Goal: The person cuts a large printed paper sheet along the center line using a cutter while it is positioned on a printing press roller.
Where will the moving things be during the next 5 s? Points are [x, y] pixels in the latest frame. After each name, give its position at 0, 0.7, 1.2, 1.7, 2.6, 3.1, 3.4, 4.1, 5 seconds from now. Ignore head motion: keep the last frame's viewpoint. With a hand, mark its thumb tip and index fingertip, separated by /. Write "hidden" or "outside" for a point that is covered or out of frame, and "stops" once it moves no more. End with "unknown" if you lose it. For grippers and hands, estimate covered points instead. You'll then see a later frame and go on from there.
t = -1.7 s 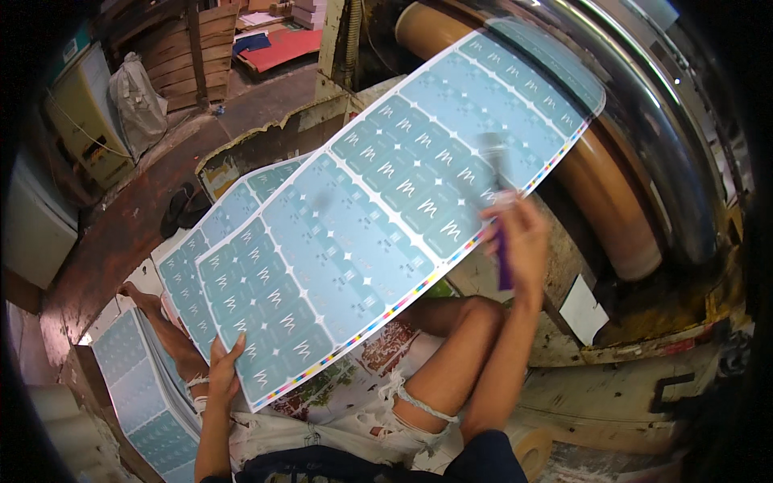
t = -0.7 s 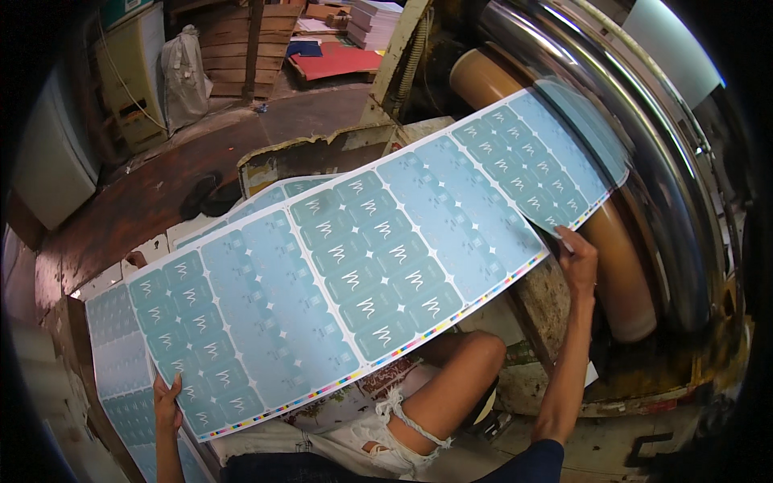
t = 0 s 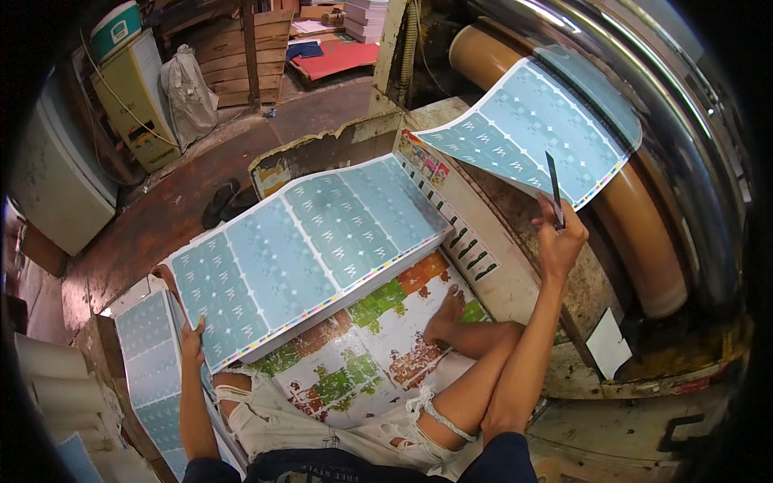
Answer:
purple-handled cutter knife: [556, 197] [477, 246] [469, 290] [399, 323] [609, 188] [612, 193] [602, 186] [536, 200] [461, 233]
teal and blue printed sheet: [308, 251] [315, 244] [295, 242] [295, 242] [295, 242] [295, 242] [295, 242] hidden hidden
teal and blue printed sheet: [537, 139] [497, 173] [505, 184] [493, 178] [450, 221] [432, 231] [425, 235] [296, 262] [319, 247]
teal and blue printed sheet: hidden hidden hidden hidden [588, 98] [588, 98] [585, 105] [524, 137] [493, 175]
left hand: [203, 319]/[201, 311] [274, 343]/[225, 305] [357, 273]/[346, 244] [375, 273]/[373, 265] [304, 315]/[295, 304] [283, 335]/[274, 324] [277, 343]/[268, 331] [195, 315]/[194, 306] [272, 343]/[226, 302]
right hand: [544, 207]/[546, 196] [473, 255]/[482, 259] [477, 298]/[481, 295] [415, 326]/[411, 318] [612, 176]/[605, 179] [606, 189]/[607, 187] [612, 190]/[603, 164] [537, 224]/[531, 200] [455, 255]/[465, 264]

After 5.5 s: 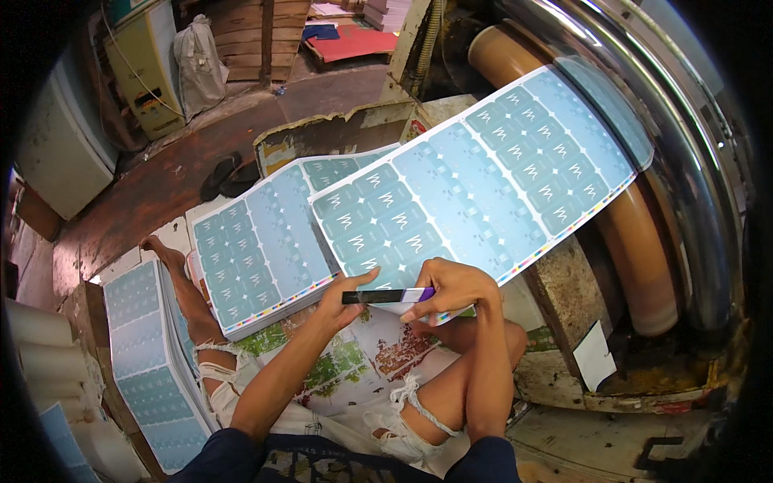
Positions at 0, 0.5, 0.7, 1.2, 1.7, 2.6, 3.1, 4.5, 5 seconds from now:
purple-handled cutter knife: [393, 296] [519, 224] [564, 223] [608, 211] [616, 210] [566, 205] [496, 224] [356, 307] [475, 230]
teal and blue printed sheet: [471, 199] [464, 209] [466, 205] [448, 209] [427, 228] [299, 253] [294, 242] [278, 199] [278, 199]
teal and blue printed sheet: hidden hidden hidden [584, 118] [584, 118] [546, 144] [499, 167] [443, 200] [432, 208]
left hand: [372, 268]/[375, 261] [333, 292]/[329, 282] [332, 297]/[324, 284] [296, 316]/[290, 300] [271, 335]/[262, 318] [189, 321]/[187, 311] [206, 288]/[183, 275] [338, 277]/[344, 270] [299, 304]/[292, 288]
right hand: [409, 322]/[416, 316] [509, 222]/[505, 227] [567, 208]/[561, 207] [615, 194]/[609, 193] [603, 210]/[616, 196] [564, 227]/[560, 210] [480, 233]/[483, 233] [371, 329]/[388, 326] [473, 232]/[470, 216]

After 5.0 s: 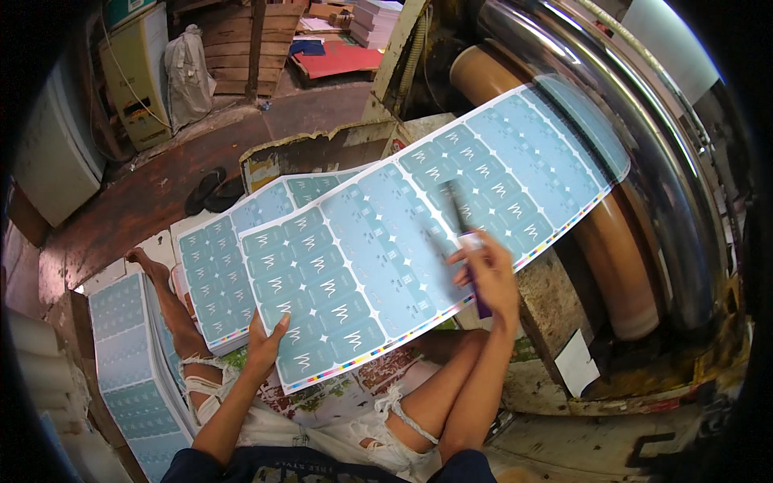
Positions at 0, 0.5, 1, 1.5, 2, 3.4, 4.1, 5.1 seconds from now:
purple-handled cutter knife: [467, 244] [577, 258] [562, 243] [555, 248] [595, 217] [476, 273] [448, 274] [529, 235]
teal and blue printed sheet: [423, 223] [407, 249] [381, 261] [368, 276] [332, 289] [311, 242] [312, 208] [312, 208]
teal and blue printed sheet: hidden [553, 149] [553, 149] [545, 162] [554, 156] [511, 189] [476, 199] [453, 216]
left hand: [287, 318]/[278, 302] [259, 339]/[254, 321] [227, 354]/[223, 337] [215, 372]/[210, 357] [192, 380]/[184, 367] [250, 343]/[203, 286] [407, 277]/[403, 268] [357, 312]/[351, 298]
right hand: [466, 246]/[463, 231] [584, 248]/[577, 243] [566, 233]/[559, 233] [558, 249]/[566, 225] [597, 227]/[591, 209] [478, 286]/[488, 299] [458, 284]/[453, 288] [531, 229]/[529, 226]

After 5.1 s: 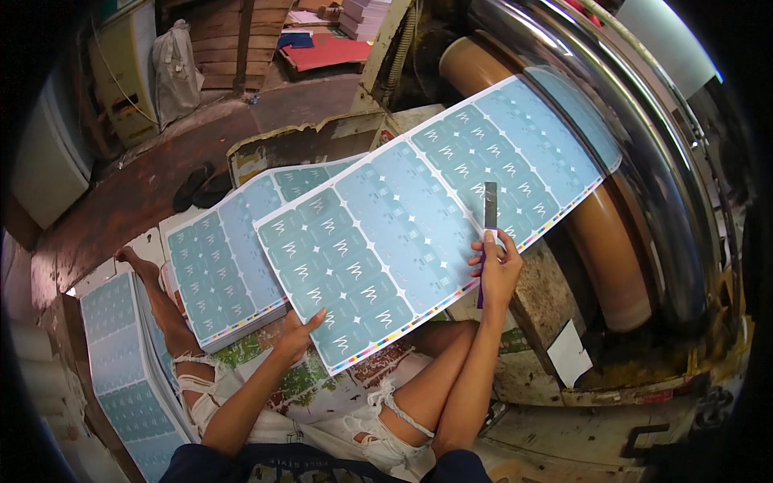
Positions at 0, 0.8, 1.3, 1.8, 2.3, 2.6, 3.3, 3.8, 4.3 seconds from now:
purple-handled cutter knife: [488, 239] [576, 236] [581, 207] [586, 199] [543, 214] [477, 237] [562, 340] [567, 426] outside
teal and blue printed sheet: [429, 211] [423, 211] [420, 211] [410, 208] [373, 217] [300, 242] [300, 228] stops
left hand: [325, 314]/[322, 299] [291, 320]/[285, 302] [283, 320]/[279, 301] [296, 314]/[287, 293] [263, 316]/[250, 297] [184, 313]/[180, 301] [283, 326]/[243, 284] [292, 370]/[247, 333] [194, 436]/[133, 407]
right hand: [489, 234]/[490, 229] [578, 232]/[580, 225] [584, 196]/[582, 191] [575, 174]/[574, 182] [527, 197]/[528, 199] [466, 242]/[466, 248] [557, 336]/[550, 337] [567, 428]/[564, 433] outside

